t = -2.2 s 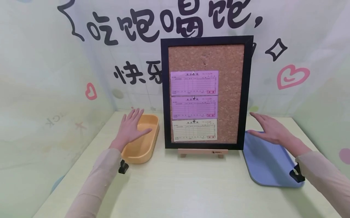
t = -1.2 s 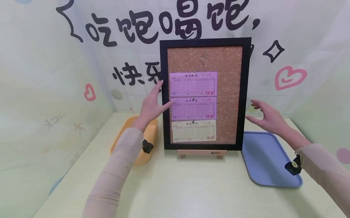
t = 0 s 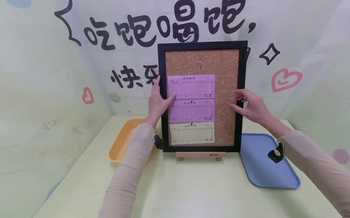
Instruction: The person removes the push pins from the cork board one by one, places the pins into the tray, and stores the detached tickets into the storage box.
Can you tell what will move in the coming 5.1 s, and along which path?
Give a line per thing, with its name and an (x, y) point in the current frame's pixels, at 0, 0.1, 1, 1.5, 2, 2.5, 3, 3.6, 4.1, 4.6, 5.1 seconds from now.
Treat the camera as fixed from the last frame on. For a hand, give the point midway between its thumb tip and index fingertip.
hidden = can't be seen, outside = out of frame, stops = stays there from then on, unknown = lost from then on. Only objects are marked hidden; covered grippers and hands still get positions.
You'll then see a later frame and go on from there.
right hand: (227, 100) (223, 98) (195, 83) (188, 79) (186, 78) (186, 77) (186, 78) (186, 77) (186, 78) (185, 79) (190, 84)

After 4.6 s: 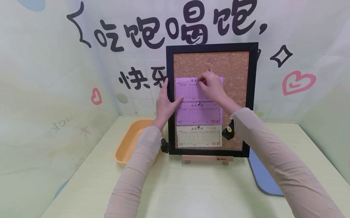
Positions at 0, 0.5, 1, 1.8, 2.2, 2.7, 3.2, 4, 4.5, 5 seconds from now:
small metal push pin: (198, 80) (202, 84) (206, 87) stops
right hand: (193, 81) (198, 86) (202, 88) stops

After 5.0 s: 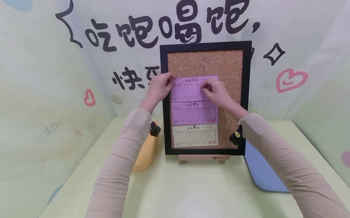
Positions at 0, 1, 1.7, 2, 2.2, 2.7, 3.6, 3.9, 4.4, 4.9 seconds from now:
pink paper ticket: (194, 88) (189, 87) (178, 90) (173, 93) (168, 95) (158, 100) (147, 113) (145, 119) (135, 125) (132, 132)
small metal push pin: (201, 87) (209, 95) (216, 103) (219, 108) (221, 111) (223, 121) (231, 142) (237, 145) (245, 151) (247, 156)
left hand: (170, 80) (164, 78) (152, 83) (146, 86) (141, 89) (129, 97) (118, 113) (117, 119) (109, 127) (107, 134)
right hand: (197, 89) (205, 96) (212, 105) (214, 110) (217, 113) (219, 123) (227, 144) (232, 146) (240, 152) (243, 157)

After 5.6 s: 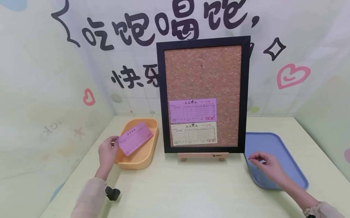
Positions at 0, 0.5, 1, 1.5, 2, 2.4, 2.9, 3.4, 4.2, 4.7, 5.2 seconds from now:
pink paper ticket: (135, 138) (140, 142) (142, 145) stops
small metal push pin: (249, 158) (250, 157) (254, 156) (257, 161) (258, 165) (258, 164) (258, 166) (258, 166) hidden hidden hidden
left hand: (113, 139) (122, 143) (127, 147) (129, 150) (129, 151) (127, 150) (130, 144) (142, 137) (160, 114) (162, 112) (163, 112)
right hand: (244, 159) (246, 156) (249, 156) (253, 161) (253, 165) (253, 166) (251, 162) (247, 154) (224, 145) (209, 132) (197, 122)

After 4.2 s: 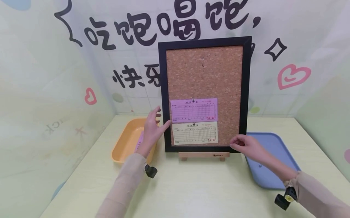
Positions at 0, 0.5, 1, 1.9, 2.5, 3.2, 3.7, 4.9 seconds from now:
right hand: (225, 145) (210, 132) (198, 121) (190, 104) (190, 101) stops

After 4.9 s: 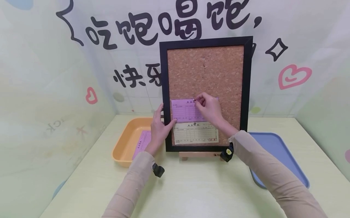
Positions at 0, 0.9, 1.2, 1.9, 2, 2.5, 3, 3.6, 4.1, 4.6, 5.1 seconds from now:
small metal push pin: (195, 100) (194, 99) (194, 99) (194, 100) (194, 100) (195, 102) (200, 108) (202, 113) (202, 114) stops
left hand: (165, 111) (165, 111) (165, 111) (165, 111) (165, 111) (165, 111) (165, 111) (163, 108) (168, 105) (170, 102) (171, 102)
right hand: (191, 101) (190, 100) (190, 100) (190, 101) (190, 101) (191, 104) (195, 109) (198, 114) (197, 115) stops

